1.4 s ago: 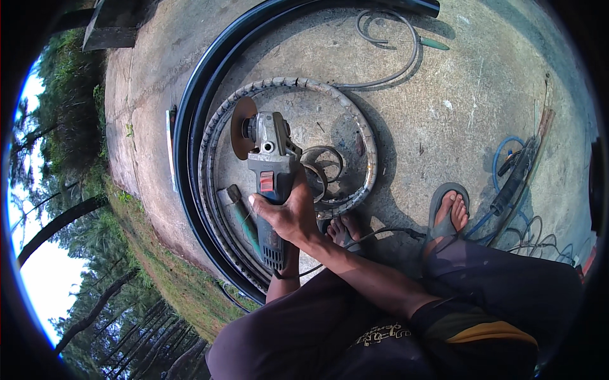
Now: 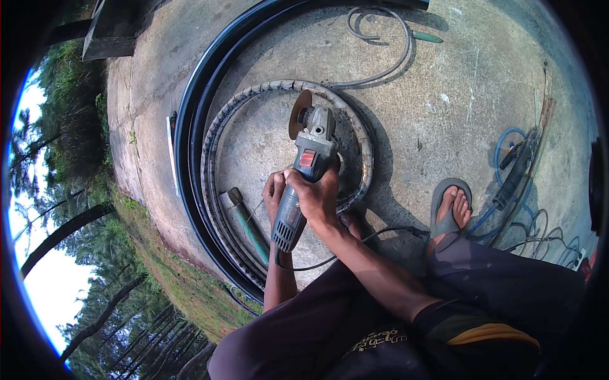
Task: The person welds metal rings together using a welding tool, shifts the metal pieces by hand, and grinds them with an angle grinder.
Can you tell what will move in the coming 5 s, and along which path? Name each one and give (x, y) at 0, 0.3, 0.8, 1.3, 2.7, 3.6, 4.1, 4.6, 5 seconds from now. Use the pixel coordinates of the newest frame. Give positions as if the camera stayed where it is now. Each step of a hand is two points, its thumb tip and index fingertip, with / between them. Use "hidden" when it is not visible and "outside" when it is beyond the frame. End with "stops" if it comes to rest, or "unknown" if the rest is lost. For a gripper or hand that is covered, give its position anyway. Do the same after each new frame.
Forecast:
grey angle grinder with red switch: (306, 169) (306, 169) (303, 168) (301, 166) (300, 162) stops
left hand: (275, 173)/(290, 179) (272, 173)/(288, 179) (273, 175)/(287, 182) (270, 178)/(284, 181) (282, 190)/(282, 187) (288, 190)/(281, 183) (289, 192)/(278, 183) (293, 194)/(269, 181) (291, 193)/(272, 179)
right hand: (289, 170)/(305, 160) (288, 170)/(308, 158) (282, 169)/(300, 157) (281, 168)/(298, 155) (279, 161)/(297, 153) (281, 154)/(301, 145) (277, 159)/(299, 149) stops

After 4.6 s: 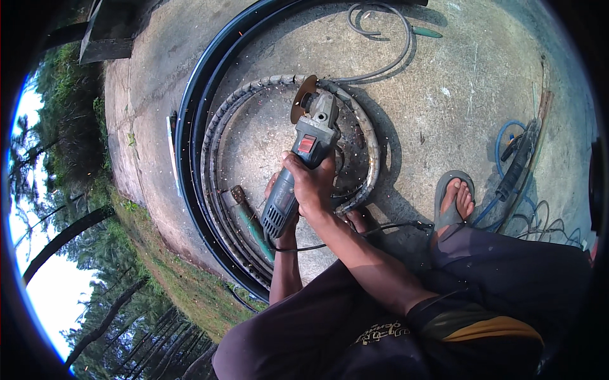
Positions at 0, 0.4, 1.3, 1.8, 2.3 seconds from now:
grey angle grinder with red switch: (304, 155) (305, 153) (283, 174) (286, 171) (288, 168)
left hand: (298, 190)/(274, 178) (296, 189)/(276, 176) (300, 188)/(281, 174) (300, 187)/(282, 173) (298, 182)/(280, 166)
right hand: (287, 156)/(304, 146) (284, 153)/(303, 145) (264, 182)/(285, 152) (267, 182)/(288, 155) (268, 183)/(289, 156)

